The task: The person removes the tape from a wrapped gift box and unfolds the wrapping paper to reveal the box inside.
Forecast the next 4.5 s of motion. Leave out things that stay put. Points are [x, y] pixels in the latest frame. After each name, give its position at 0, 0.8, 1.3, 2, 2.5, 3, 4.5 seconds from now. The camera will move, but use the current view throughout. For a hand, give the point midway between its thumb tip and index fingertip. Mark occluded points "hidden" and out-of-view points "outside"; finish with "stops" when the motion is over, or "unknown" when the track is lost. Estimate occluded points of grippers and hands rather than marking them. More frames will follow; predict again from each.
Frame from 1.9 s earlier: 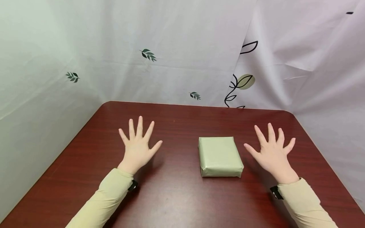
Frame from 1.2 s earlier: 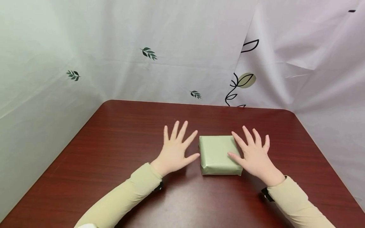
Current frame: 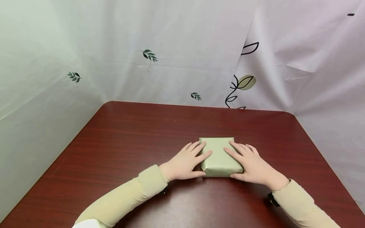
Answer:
gift box wrapped in light green paper: [220, 157] [220, 157] [220, 157] [219, 156] [217, 150] [218, 151] [214, 147]
left hand: [207, 164] [205, 166] [204, 165] [203, 153] [200, 131] [200, 137] [195, 140]
right hand: [226, 163] [232, 164] [227, 163] [228, 160] [233, 147] unknown

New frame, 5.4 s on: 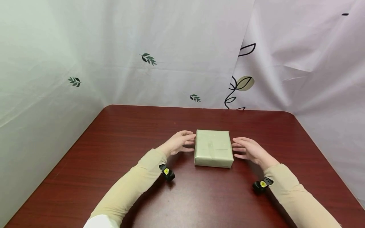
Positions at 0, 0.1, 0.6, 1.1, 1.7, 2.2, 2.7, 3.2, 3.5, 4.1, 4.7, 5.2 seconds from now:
left hand: [193, 135] [192, 133] [204, 135] [218, 147] [218, 154] [218, 154] [218, 154] [219, 153] [226, 155] [231, 158] stops
right hand: [231, 141] [232, 140] [232, 139] [228, 143] [227, 147] [228, 150] [229, 148] [230, 148] [232, 149] [238, 150] [245, 156] [245, 154]

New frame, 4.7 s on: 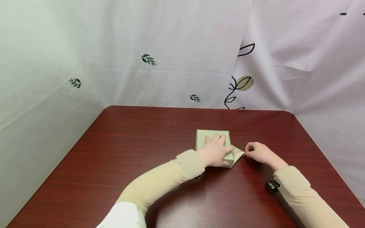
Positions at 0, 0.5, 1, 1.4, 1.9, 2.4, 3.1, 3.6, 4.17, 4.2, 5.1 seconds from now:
left hand: [231, 158] [232, 158] [232, 158] [232, 158] [232, 157] [213, 144] [202, 150] [210, 159] [209, 147] [209, 146] [212, 147]
right hand: [245, 155] [245, 153] [248, 152] [242, 151] [235, 152] [231, 149] [227, 144] [221, 139] [216, 138] [216, 138] [221, 136]

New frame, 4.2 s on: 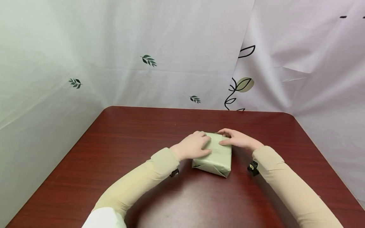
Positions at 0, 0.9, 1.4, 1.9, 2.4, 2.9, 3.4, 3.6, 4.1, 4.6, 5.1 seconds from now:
right hand: [216, 139] [221, 137] [217, 151] [212, 154] [212, 152] [213, 152] [212, 152] [213, 152] [213, 152] [216, 150] [223, 149]

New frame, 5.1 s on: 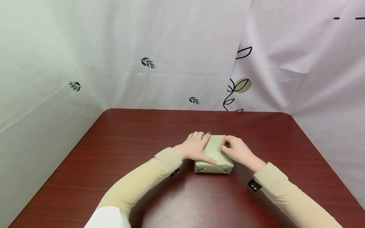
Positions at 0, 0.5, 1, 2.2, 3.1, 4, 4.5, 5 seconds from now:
right hand: [222, 148] [228, 147] [232, 148] [234, 154] [228, 156] [228, 155] [224, 143] [226, 141]

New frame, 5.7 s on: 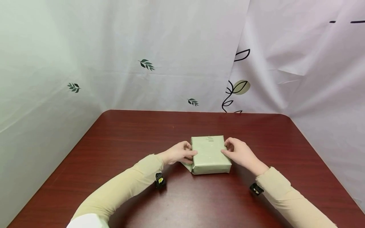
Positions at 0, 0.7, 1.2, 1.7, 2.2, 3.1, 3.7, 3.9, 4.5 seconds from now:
right hand: [222, 151] [224, 152] [225, 152] [227, 150] [228, 151] [237, 155] [246, 154] [246, 150] [228, 145]

